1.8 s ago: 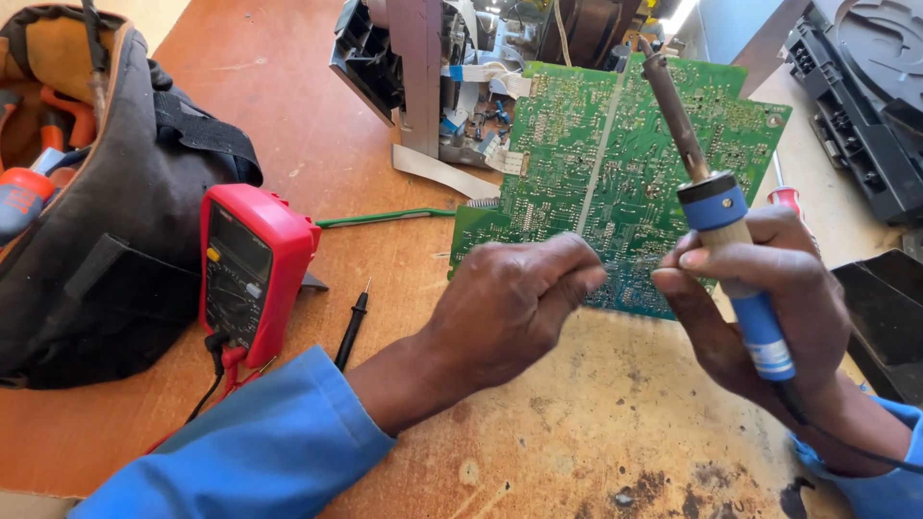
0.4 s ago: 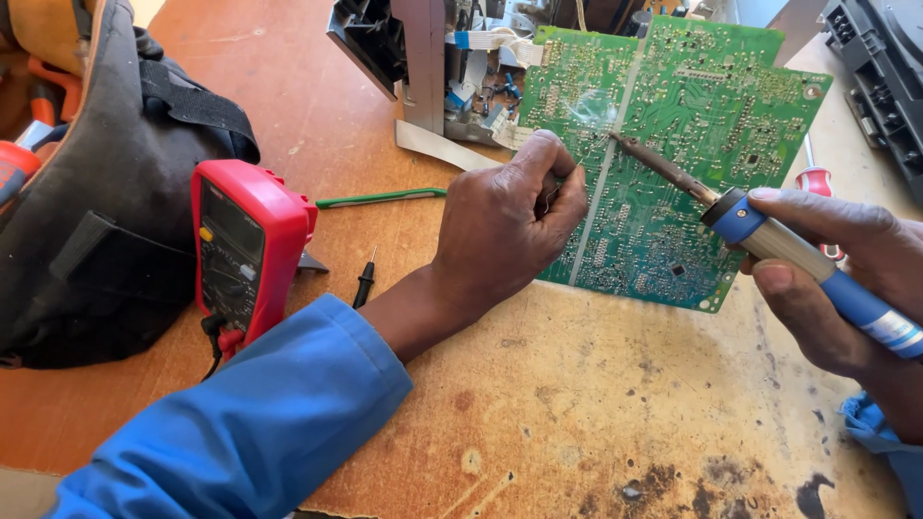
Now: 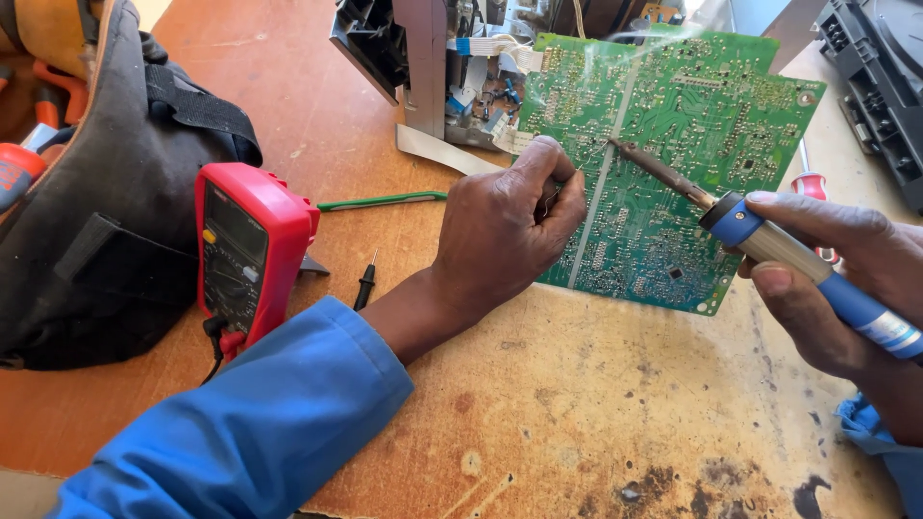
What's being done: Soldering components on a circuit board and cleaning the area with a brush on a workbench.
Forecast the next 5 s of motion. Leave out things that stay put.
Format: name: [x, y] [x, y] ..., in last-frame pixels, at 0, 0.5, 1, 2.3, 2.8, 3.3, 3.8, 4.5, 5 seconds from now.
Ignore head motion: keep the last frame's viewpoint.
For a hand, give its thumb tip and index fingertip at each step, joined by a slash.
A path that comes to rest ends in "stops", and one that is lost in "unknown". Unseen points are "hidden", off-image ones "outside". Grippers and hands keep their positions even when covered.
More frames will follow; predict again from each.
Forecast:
right hand: [760, 272]/[755, 200] [756, 269]/[752, 200] [754, 283]/[736, 209] [758, 271]/[772, 203] [752, 269]/[767, 205] [749, 274]/[761, 210] [742, 276]/[753, 212] [756, 263]/[767, 199] [755, 261]/[765, 196]

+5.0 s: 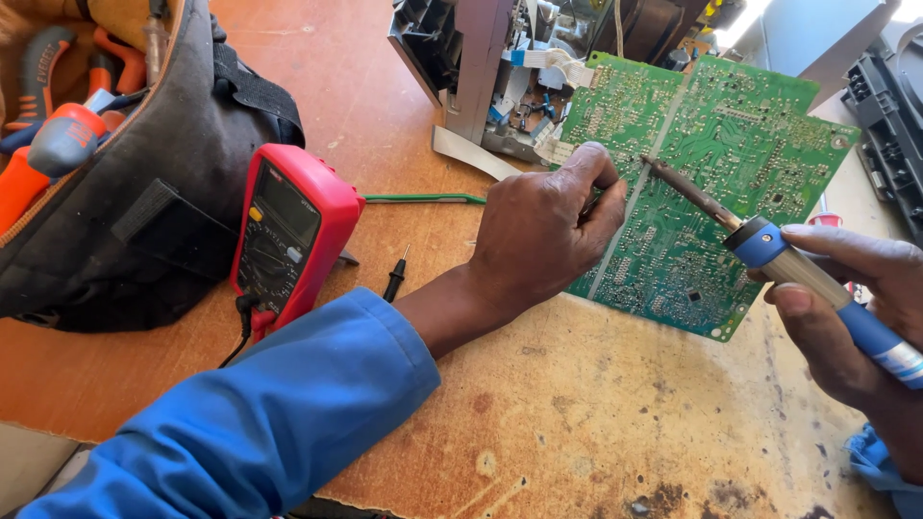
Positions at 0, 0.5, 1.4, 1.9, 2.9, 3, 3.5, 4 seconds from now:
blue-handled soldering iron: [773, 258] [770, 255] [769, 254] [769, 254] [772, 252] [774, 252] [781, 245] [796, 235]
right hand: [781, 292]/[794, 231] [771, 293]/[787, 230] [773, 296]/[788, 228] [772, 296]/[784, 230] [774, 296]/[788, 233] [778, 296]/[792, 236] [791, 287]/[797, 226] [819, 264]/[801, 204]

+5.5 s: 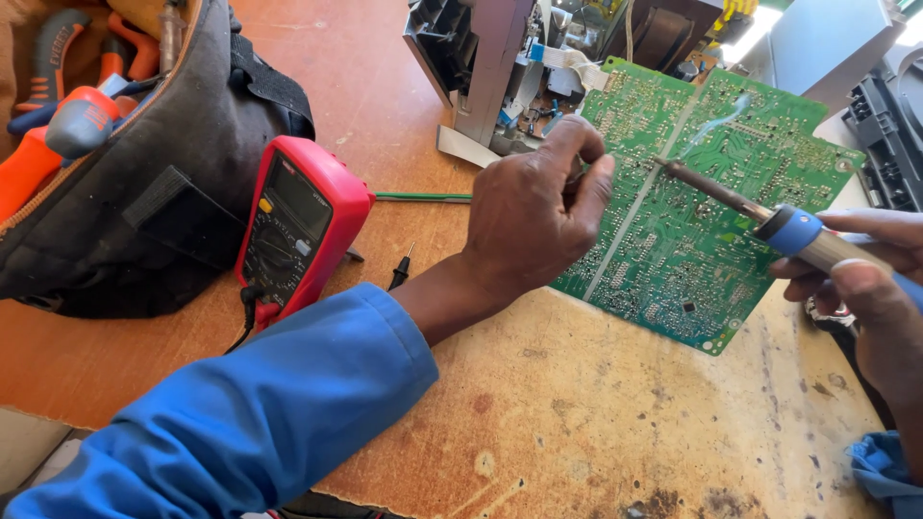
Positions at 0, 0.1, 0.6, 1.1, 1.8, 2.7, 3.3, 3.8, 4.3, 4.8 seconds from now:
blue-handled soldering iron: [812, 244] [802, 246] [797, 247] [799, 250] [794, 260] [808, 243] [804, 238] [808, 240] [803, 241] [798, 239]
green toothbrush: [425, 198] [425, 198] [425, 198] [425, 198] [425, 198] [425, 198] [425, 198] [493, 181] [527, 104] [704, 148]
short piece of solder wire: [617, 156] [601, 145] [434, 86] hidden hidden [424, 163] stops
left hand: [605, 162]/[595, 164] [587, 151]/[582, 159] [444, 88]/[438, 83] [460, 120]/[407, 64] [463, 195]/[498, 169] [596, 165]/[570, 128] [454, 201]/[462, 165] [441, 184]/[450, 162] [422, 129]/[405, 138] [586, 170]/[575, 209]
right hand: [846, 264]/[818, 212] [828, 266]/[812, 215] [821, 264]/[810, 228] [825, 267]/[813, 224] [802, 300]/[808, 244] [810, 274]/[826, 223] [804, 264]/[822, 216] [807, 266]/[820, 218] [806, 264]/[816, 215] [795, 269]/[811, 224]

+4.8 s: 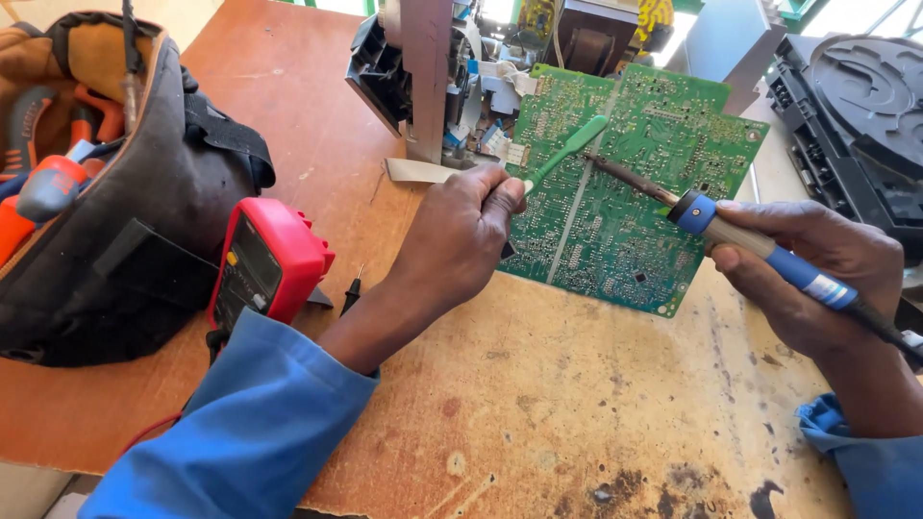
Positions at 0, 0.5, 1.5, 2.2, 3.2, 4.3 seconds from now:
blue-handled soldering iron: [715, 225] [731, 236] [732, 200] [749, 186] [767, 207] [729, 204]
green toothbrush: [551, 163] [532, 197] [538, 248] [537, 248] [524, 228] [531, 244]
left hand: [518, 182]/[515, 218] [502, 209]/[485, 227] [503, 251]/[497, 260] [502, 255]/[501, 262] [494, 233]/[476, 247] [499, 244]/[479, 259]
right hand: [715, 252]/[726, 210] [738, 263]/[737, 228] [741, 215]/[749, 182] [770, 205]/[760, 167] [796, 223]/[782, 188] [744, 226]/[750, 184]

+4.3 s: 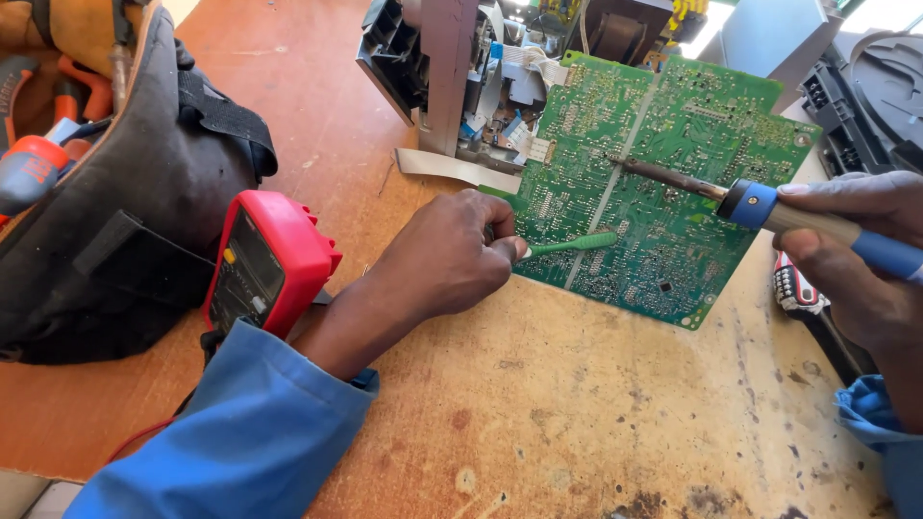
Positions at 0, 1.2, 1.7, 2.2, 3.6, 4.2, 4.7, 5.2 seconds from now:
blue-handled soldering iron: [770, 212] [770, 210] [768, 210] [769, 200] [728, 248] [721, 252] [738, 246] [810, 223]
green toothbrush: [555, 248] [553, 236] [553, 235] [548, 216] [553, 244] [550, 246] [555, 207] [547, 212]
left hand: [518, 245]/[496, 260] [522, 238]/[498, 255] [520, 233]/[501, 247] [517, 210]/[490, 234] [518, 248]/[519, 207] [516, 250]/[518, 210] [516, 206]/[499, 213] [517, 215]/[495, 221]
right hand: [787, 237]/[794, 191] [785, 235]/[792, 193] [781, 247]/[783, 200] [789, 219]/[785, 179] [733, 301]/[723, 235] [711, 294]/[713, 238] [733, 286]/[733, 237] [846, 260]/[856, 217]

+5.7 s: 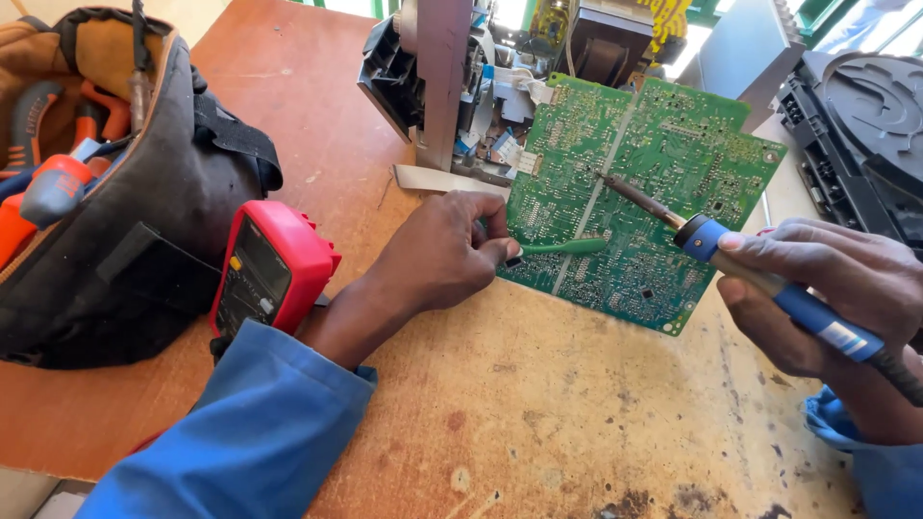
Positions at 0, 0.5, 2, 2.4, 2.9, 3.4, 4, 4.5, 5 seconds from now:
blue-handled soldering iron: [720, 251] [691, 270] [750, 204] [746, 211] [812, 199] [725, 243] [690, 264] [699, 261] [709, 262]
green toothbrush: [544, 249] [545, 254] [543, 256] [563, 164] [548, 192] [541, 249] [544, 248] [539, 234] [539, 182]
left hand: [516, 248]/[497, 255] [516, 253]/[496, 257] [518, 256]/[494, 262] [530, 175]/[504, 201] [516, 199]/[487, 215] [513, 250]/[495, 256] [512, 253]/[523, 190] [509, 238]/[495, 238] [510, 193]/[489, 210]
right hand: [721, 282]/[723, 248] [684, 291]/[686, 272] [778, 208]/[760, 195] [764, 218]/[757, 196] [859, 210]/[830, 183] [733, 269]/[741, 234] [690, 294]/[684, 262] [698, 296]/[698, 256] [708, 295]/[711, 255]

